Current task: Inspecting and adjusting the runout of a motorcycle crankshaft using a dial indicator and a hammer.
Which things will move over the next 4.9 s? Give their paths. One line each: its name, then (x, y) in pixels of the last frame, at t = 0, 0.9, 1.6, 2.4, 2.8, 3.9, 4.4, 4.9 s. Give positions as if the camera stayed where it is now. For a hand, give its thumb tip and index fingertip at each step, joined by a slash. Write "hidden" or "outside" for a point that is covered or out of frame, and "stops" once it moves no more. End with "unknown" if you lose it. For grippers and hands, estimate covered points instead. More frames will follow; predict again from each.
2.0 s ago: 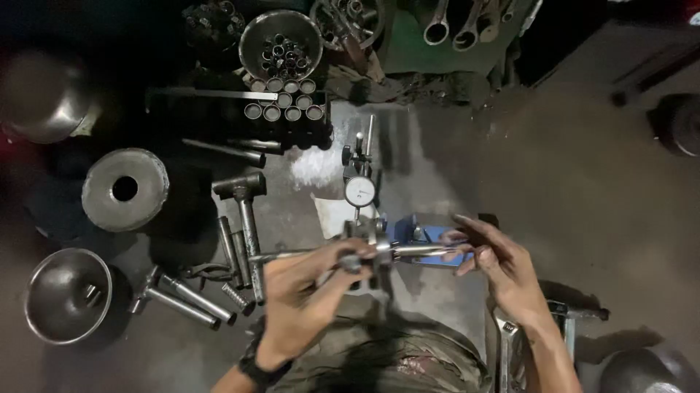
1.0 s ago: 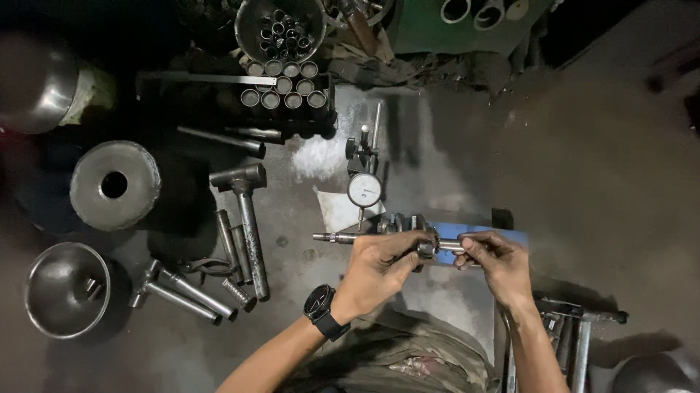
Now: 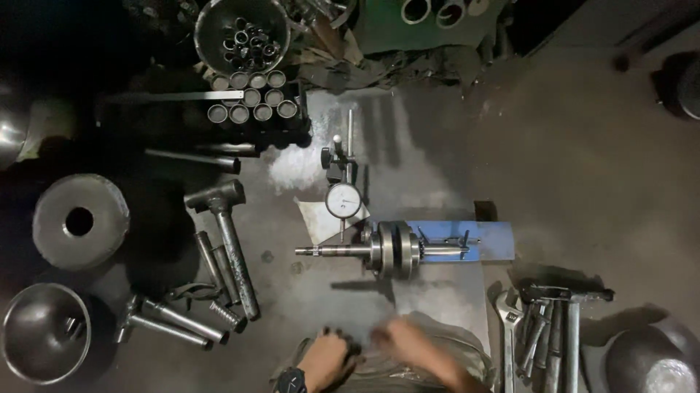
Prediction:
steel motorcycle crankshaft: (395, 250) (383, 240) (392, 238) (386, 238) (389, 237) (392, 241) stops
left hand: (357, 362)/(355, 354) (353, 244)/(357, 225) (359, 241)/(369, 232) (354, 244)/(361, 228) (356, 241)/(362, 224) (357, 243)/(363, 228) (358, 246)/(361, 230) (361, 247)/(363, 227)
right hand: (383, 343)/(377, 337) (462, 251)/(457, 227) (402, 251)/(395, 218) (449, 234)/(442, 215) (420, 244)/(427, 223) (411, 249)/(406, 217) (412, 252)/(401, 221) (405, 246)/(401, 221)

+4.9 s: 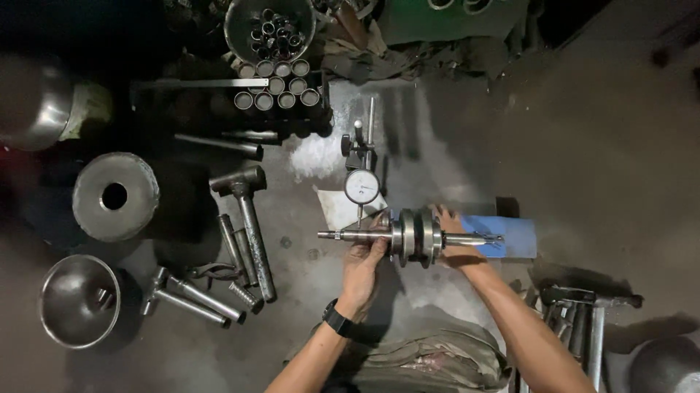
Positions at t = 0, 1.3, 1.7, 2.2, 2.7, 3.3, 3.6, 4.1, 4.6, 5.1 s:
steel motorcycle crankshaft: (415, 237) (416, 242) (417, 242) (421, 242) (427, 240) (432, 244) (428, 244) (410, 239) (406, 236) (404, 235)
left hand: (383, 238)/(385, 219) (394, 256)/(379, 224) (395, 255)/(381, 223) (398, 255)/(382, 223) (405, 256)/(390, 225) (405, 258)/(393, 227) (403, 258)/(389, 227) (389, 254)/(377, 225) (386, 252)/(383, 232) (369, 247)/(377, 246)
right hand: (427, 240)/(423, 215) (476, 235)/(469, 255) (468, 248)/(467, 244) (475, 242)/(472, 252) (487, 238)/(484, 249) (488, 240)/(484, 250) (478, 255)/(481, 244) (462, 253)/(467, 258) (450, 234)/(453, 230) (467, 269)/(472, 283)

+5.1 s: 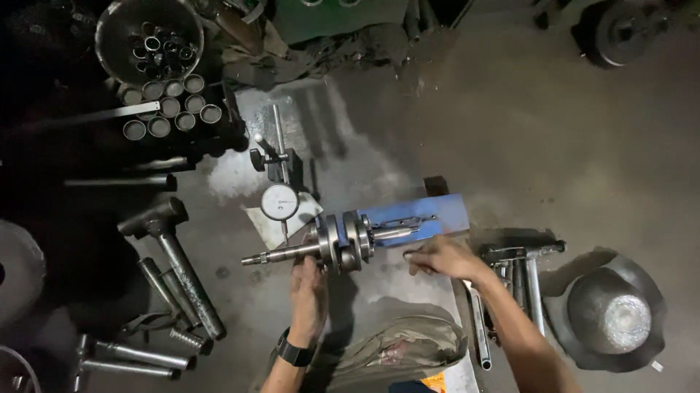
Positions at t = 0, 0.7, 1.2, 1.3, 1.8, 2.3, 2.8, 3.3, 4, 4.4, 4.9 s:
steel motorcycle crankshaft: (343, 241) (355, 246) (354, 247) (354, 247) (349, 247) (344, 244) (370, 248) (395, 261) (396, 261) (412, 259) (424, 265)
dial indicator on magnetic stand: (279, 189) (279, 189) (279, 189) (279, 189) (279, 189) (279, 189) (279, 189) (306, 197) (287, 198) (288, 198) (296, 204)
left hand: (311, 262)/(319, 258) (305, 266)/(316, 248) (309, 262)/(314, 248) (309, 261)/(314, 248) (306, 263)/(313, 246) (316, 261)/(302, 236) (332, 275)/(318, 249) (301, 204)/(283, 152) (284, 196)/(268, 153) (280, 199)/(265, 153) (281, 201)/(265, 158)
right hand: (410, 260)/(418, 271) (432, 240)/(415, 215) (429, 226)/(428, 218) (435, 238)/(415, 213) (420, 228)/(430, 227) (417, 234)/(425, 221) (438, 212)/(440, 212) (462, 230)/(459, 230) (453, 233)/(446, 232) (464, 227)/(452, 233) (463, 236)/(461, 241)

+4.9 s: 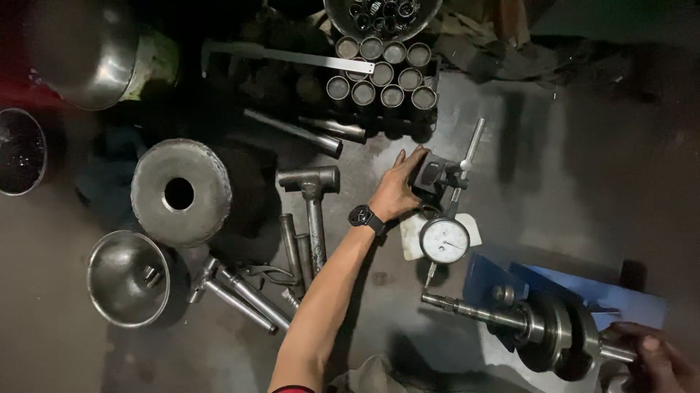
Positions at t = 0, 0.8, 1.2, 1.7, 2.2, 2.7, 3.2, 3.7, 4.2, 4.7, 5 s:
steel motorcycle crankshaft: (558, 335) (551, 329) (549, 331) (551, 335) (553, 338) (533, 310) (513, 301) (537, 319) (550, 324) (517, 306) (531, 316)
dial indicator on magnetic stand: (446, 217) (441, 215) (441, 215) (444, 219) (446, 223) (432, 200) (400, 189) (432, 204) (440, 209) (401, 188) (427, 201)
left hand: (422, 198)/(426, 149) (414, 213)/(410, 193) (406, 197)/(409, 195) (450, 202)/(457, 210) (455, 203)/(457, 217) (420, 257)/(421, 225) (408, 241)/(418, 220) (415, 200)/(408, 152) (398, 187)/(400, 191) (389, 184)/(397, 185) (407, 195)/(400, 155)
right hand: (640, 335)/(626, 333) (644, 341)/(629, 331) (644, 341)/(628, 331) (626, 338)/(613, 337) (622, 338)/(614, 339) (696, 327)/(648, 317) outside/(654, 316) (665, 335)/(636, 326) (676, 326)/(643, 320) (672, 325)/(626, 311) (674, 340)/(637, 328)

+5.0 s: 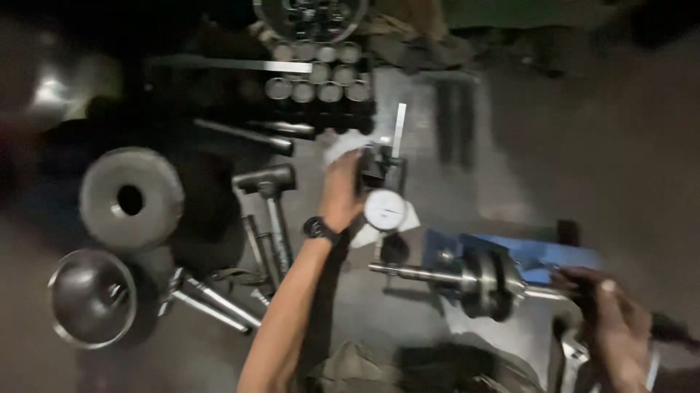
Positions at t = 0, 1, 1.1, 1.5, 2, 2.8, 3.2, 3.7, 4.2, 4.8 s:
steel motorcycle crankshaft: (486, 284) (514, 298) (513, 299) (513, 298) (508, 299) (509, 297) (512, 296) (513, 295) (481, 274) (487, 277)
dial indicator on magnetic stand: (384, 192) (399, 203) (399, 204) (399, 203) (398, 203) (399, 203) (400, 202) (397, 202) (388, 196) (388, 196)
left hand: (367, 190)/(355, 153) (376, 188)/(373, 150) (377, 189)/(373, 149) (373, 190)/(374, 150) (374, 196)/(376, 150) (379, 195)/(374, 150) (377, 192)/(374, 149) (373, 196)/(368, 150) (439, 300)/(414, 249) (465, 301)/(435, 249)
right hand: (597, 281)/(571, 279) (582, 287)/(565, 301) (576, 289)/(565, 304) (568, 294)/(573, 310) (572, 303)/(560, 284) (575, 299)/(562, 290) (566, 298)/(563, 304) (569, 293)/(568, 306) (546, 286)/(539, 268) (545, 298)/(551, 281)

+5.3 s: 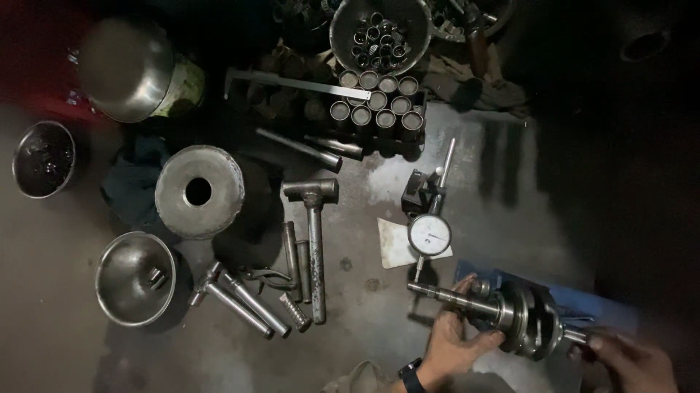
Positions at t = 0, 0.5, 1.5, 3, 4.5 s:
left hand: (498, 337)/(471, 278) (504, 340)/(472, 278) (416, 289)/(414, 268) (398, 232)/(394, 220) (436, 206)/(442, 211)
right hand: (594, 340)/(598, 337) (597, 335)/(590, 346) (612, 332)/(605, 345) (588, 328)/(585, 347) (591, 337)/(585, 332)

